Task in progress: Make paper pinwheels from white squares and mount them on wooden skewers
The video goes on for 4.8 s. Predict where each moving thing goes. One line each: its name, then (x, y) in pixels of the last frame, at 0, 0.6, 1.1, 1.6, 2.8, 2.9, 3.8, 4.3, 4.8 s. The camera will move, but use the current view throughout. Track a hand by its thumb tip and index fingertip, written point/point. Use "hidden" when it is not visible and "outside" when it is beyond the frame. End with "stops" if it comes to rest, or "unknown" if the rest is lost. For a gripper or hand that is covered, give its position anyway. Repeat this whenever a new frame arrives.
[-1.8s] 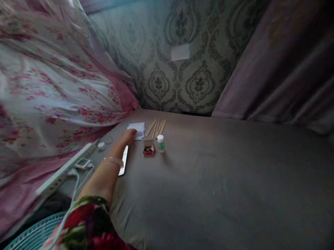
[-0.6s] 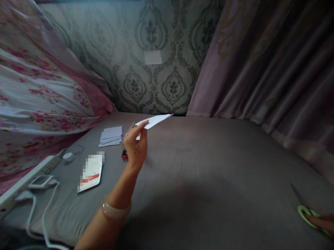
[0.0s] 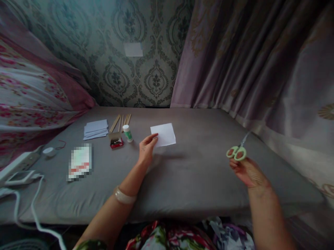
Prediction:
white paper square: (163, 135) (165, 134) (160, 132) (164, 133) (165, 126) (168, 128) (153, 127) stops
scissors with pale green handles: (240, 149) (214, 175) (183, 137) (179, 132) (168, 147) (168, 149) stops
left hand: (158, 138)/(157, 134) (161, 140)/(158, 137) (159, 139)/(155, 137) (163, 140)/(161, 139) (167, 136)/(164, 140) (168, 137)/(166, 140) (157, 133)/(154, 137) stops
right hand: (234, 156)/(233, 155) (204, 177)/(204, 180) (176, 140)/(177, 137) (171, 135)/(175, 138) (164, 152)/(166, 155) (164, 154)/(166, 157) (164, 152)/(170, 159) stops

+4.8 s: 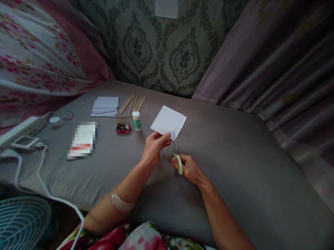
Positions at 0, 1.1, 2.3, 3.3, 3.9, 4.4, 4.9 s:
white paper square: (169, 123) (170, 122) (171, 121) (174, 123) (173, 124) (173, 124) (160, 123)
scissors with pale green handles: (177, 156) (177, 155) (177, 156) (179, 154) (179, 154) (179, 154) (187, 153)
left hand: (172, 133)/(169, 134) (173, 134)/(169, 135) (173, 135)/(169, 134) (177, 137)/(173, 136) (176, 137)/(172, 137) (175, 136)/(171, 138) (163, 130)/(158, 132)
right hand: (171, 158)/(178, 167) (169, 160)/(178, 167) (169, 160)/(177, 167) (171, 157)/(178, 164) (171, 157)/(178, 164) (171, 157)/(179, 165) (180, 153)/(182, 164)

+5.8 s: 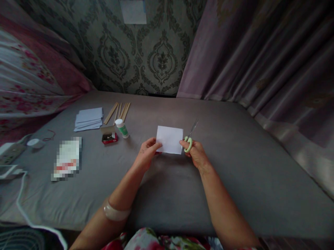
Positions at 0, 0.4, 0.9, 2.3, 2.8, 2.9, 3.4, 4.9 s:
white paper square: (170, 140) (170, 136) (170, 133) (153, 124) (153, 124) (153, 124) (153, 124) (157, 125)
scissors with pale green handles: (189, 139) (188, 139) (188, 139) (167, 156) (167, 156) stops
left hand: (164, 143)/(163, 142) (164, 139)/(162, 140) (173, 147)/(170, 149) (161, 139)/(158, 142) (160, 139)/(158, 142) (160, 139)/(158, 142) (160, 138)/(157, 143) (163, 141)/(161, 143)
right hand: (179, 142)/(184, 146) (179, 142)/(183, 145) (179, 140)/(184, 147) (159, 161)/(170, 168) (158, 161)/(170, 168) (158, 161)/(170, 168) (159, 161)/(171, 167) (160, 158)/(170, 165)

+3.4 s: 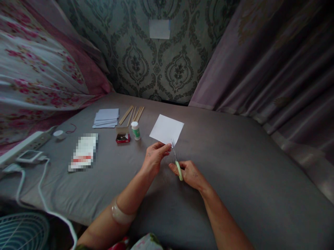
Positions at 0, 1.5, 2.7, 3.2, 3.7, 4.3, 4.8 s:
white paper square: (167, 130) (171, 131) (171, 131) (165, 129) (177, 137) (186, 145) (184, 143)
scissors with pale green handles: (177, 163) (179, 162) (178, 162) (189, 156) (205, 148) (205, 147) (201, 149)
right hand: (169, 167)/(180, 175) (171, 164)/(179, 173) (169, 167)/(177, 175) (181, 159)/(185, 164) (195, 147)/(194, 151) (196, 147)/(197, 155) (192, 149)/(194, 154)

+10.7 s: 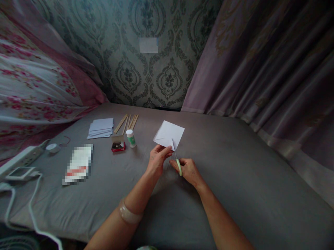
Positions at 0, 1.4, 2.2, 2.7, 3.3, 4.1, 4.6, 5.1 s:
white paper square: (169, 135) (169, 137) (169, 135) (169, 136) (167, 136) (180, 149) (181, 146) (181, 142)
scissors with pale green handles: (177, 160) (178, 161) (178, 160) (178, 162) (193, 153) (200, 150) stops
left hand: (173, 146)/(170, 146) (173, 147)/(170, 146) (173, 147)/(170, 145) (173, 147)/(170, 146) (162, 141)/(160, 144) (172, 146)/(172, 146) (171, 144)/(170, 146) (182, 154)/(180, 153)
right hand: (170, 162)/(178, 170) (170, 162)/(177, 171) (170, 162)/(178, 171) (170, 162)/(178, 172) (185, 153)/(186, 160) (191, 150)/(194, 156) stops

